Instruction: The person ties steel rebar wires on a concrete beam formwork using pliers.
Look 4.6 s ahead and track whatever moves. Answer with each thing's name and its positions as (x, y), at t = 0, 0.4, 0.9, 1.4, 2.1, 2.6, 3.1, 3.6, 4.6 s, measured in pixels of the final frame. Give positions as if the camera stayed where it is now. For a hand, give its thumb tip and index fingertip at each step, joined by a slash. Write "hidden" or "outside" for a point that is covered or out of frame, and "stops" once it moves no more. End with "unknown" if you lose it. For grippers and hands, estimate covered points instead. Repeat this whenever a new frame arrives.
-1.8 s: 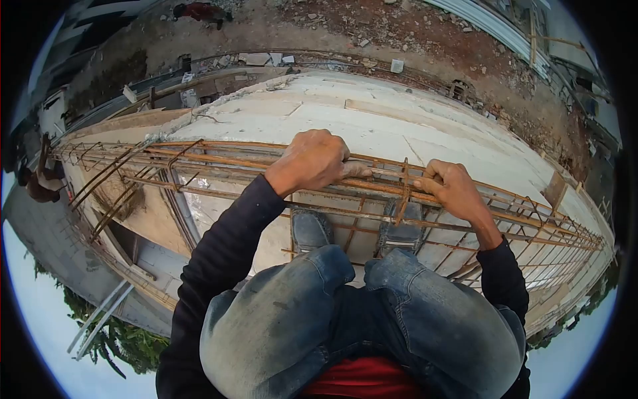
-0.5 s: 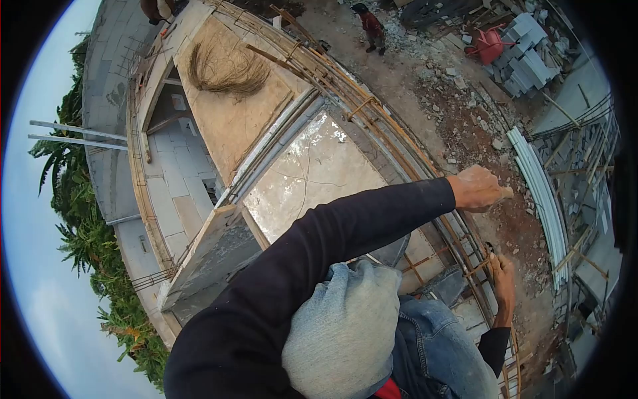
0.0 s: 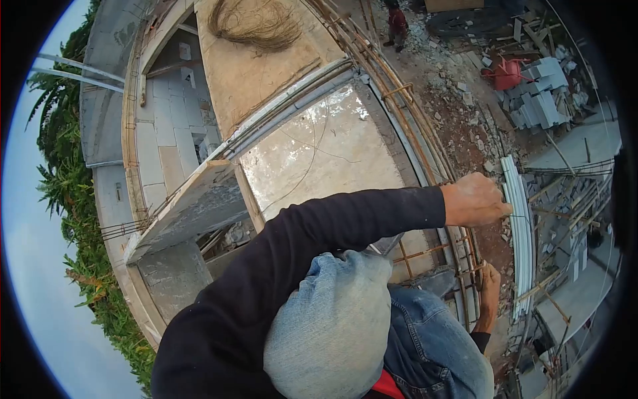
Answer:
thin steel tie wire: (522, 216) (499, 205) (487, 231) (492, 250) (494, 245) hidden hidden hidden hidden
left hand: (494, 213)/(491, 208) (479, 188)/(489, 191) (492, 205)/(493, 211) (491, 228)/(492, 230) (479, 254)/(477, 250) (477, 259)/(474, 254) (487, 249)/(486, 244) (493, 250)/(490, 244) (481, 248)/(477, 245)
right hand: (486, 263)/(482, 279) (486, 261)/(484, 279) (484, 262)/(476, 278) (485, 262)/(479, 279) (481, 245)/(475, 238) (478, 252)/(468, 246) (471, 253)/(463, 240) (470, 255)/(465, 246) (484, 250)/(485, 247)

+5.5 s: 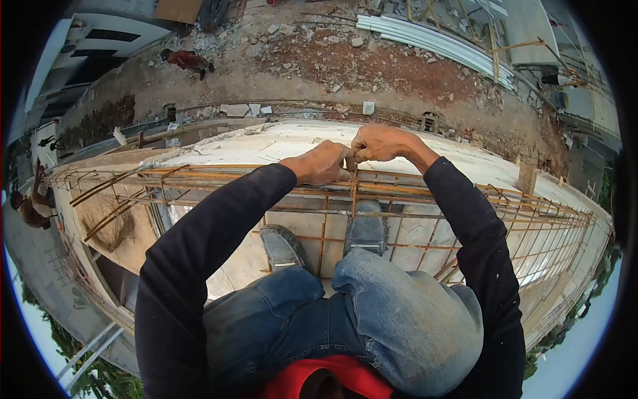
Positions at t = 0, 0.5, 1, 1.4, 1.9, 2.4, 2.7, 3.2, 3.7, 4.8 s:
thin steel tie wire: (353, 160) (355, 170) (353, 171) (355, 170) (356, 170) (359, 171) (365, 166) (363, 167) (354, 171) (355, 171)
right hand: (359, 160)/(362, 158) (367, 159)/(374, 162) (363, 157)/(369, 161) (367, 166)/(374, 167) (372, 178)/(377, 177) (375, 181)/(372, 179) (364, 177)/(370, 168) (365, 180)/(361, 174) (363, 172)/(369, 171) (366, 171)/(366, 171)

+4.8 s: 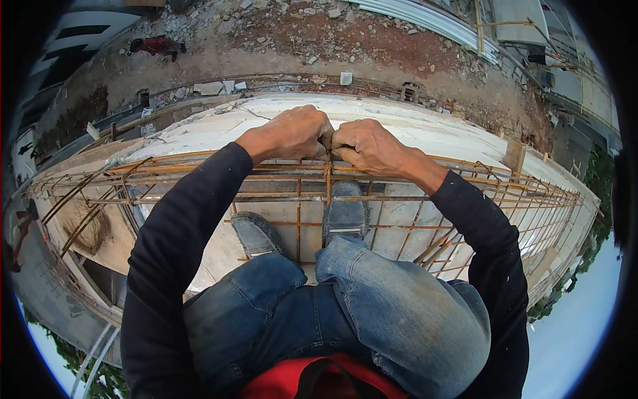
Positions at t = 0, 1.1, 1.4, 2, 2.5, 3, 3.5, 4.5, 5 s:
steel pliers with orange-banded handles: (440, 245) (440, 245) (440, 245) (440, 245) (440, 245) (451, 246) (297, 159) (248, 109) (243, 126)
thin steel tie wire: (330, 150) (363, 138) (330, 151) (331, 140) (332, 139) stops
left hand: (316, 149)/(320, 142) (409, 60)/(408, 52) (247, 82)/(243, 80) (337, 199)/(319, 150) (334, 202)/(320, 151) (334, 202)/(320, 158) (333, 206)/(315, 164) (323, 195)/(305, 171) (322, 199)/(305, 169)
right hand: (342, 151)/(342, 150) (326, 145)/(328, 135) (333, 150)/(334, 140) (337, 128)/(335, 123) (462, 237)/(472, 242) (444, 248)/(449, 245) (457, 173)/(452, 148) (368, 76)/(355, 101) (373, 95)/(356, 104)

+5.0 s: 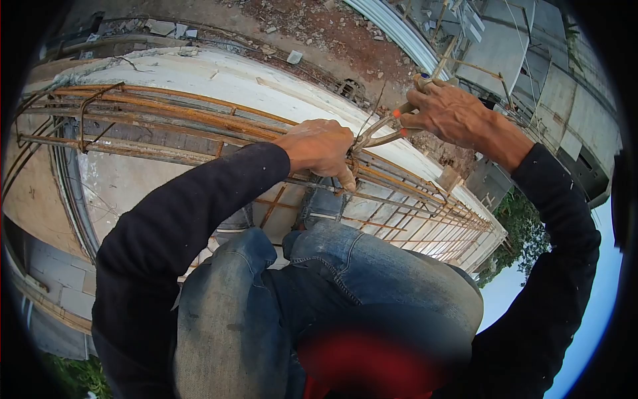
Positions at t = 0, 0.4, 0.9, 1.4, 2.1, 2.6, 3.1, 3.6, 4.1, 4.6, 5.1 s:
steel pliers with orange-banded handles: (394, 124) (406, 158) (408, 155) (416, 149) (411, 136) (413, 146) (424, 129) (415, 135) (423, 123) (448, 145) (456, 159)
thin steel tie wire: (361, 135) (363, 143) (362, 141) (355, 155) (353, 148) (350, 148) (356, 153) (353, 148) (356, 152) (368, 156) (369, 161)
left hand: (350, 193)/(327, 157) (349, 192)/(328, 155) (350, 195)/(330, 156) (388, 173)/(363, 125) (422, 150)/(406, 148) (327, 199)/(317, 153) (435, 164)/(411, 130) (428, 143)/(420, 148) (428, 131)/(411, 120) (443, 145)/(429, 129) (443, 153)/(425, 143)
right hand: (422, 123)/(403, 121) (428, 168)/(422, 151) (439, 164)/(436, 160) (432, 164)/(437, 160) (436, 115)/(423, 92) (441, 134)/(444, 119) (442, 105)/(443, 104) (444, 111)/(429, 85) (450, 136)/(451, 122) (451, 124)/(454, 115) (445, 146)/(447, 136)

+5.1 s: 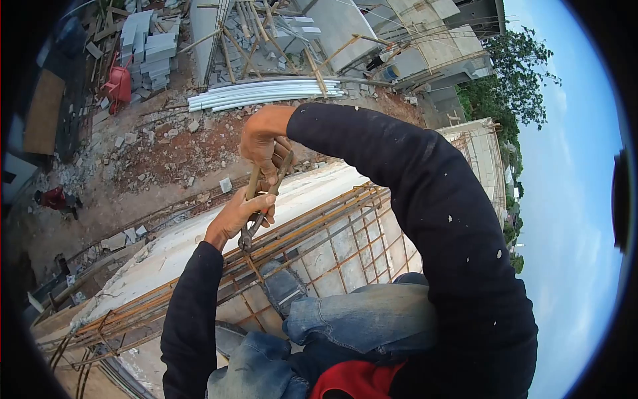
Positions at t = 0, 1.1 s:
steel pliers with orange-banded handles: (261, 199) (242, 226)
left hand: (273, 194)/(272, 195) (224, 227)/(227, 218)
right hand: (277, 184)/(281, 171) (267, 261)/(264, 241)

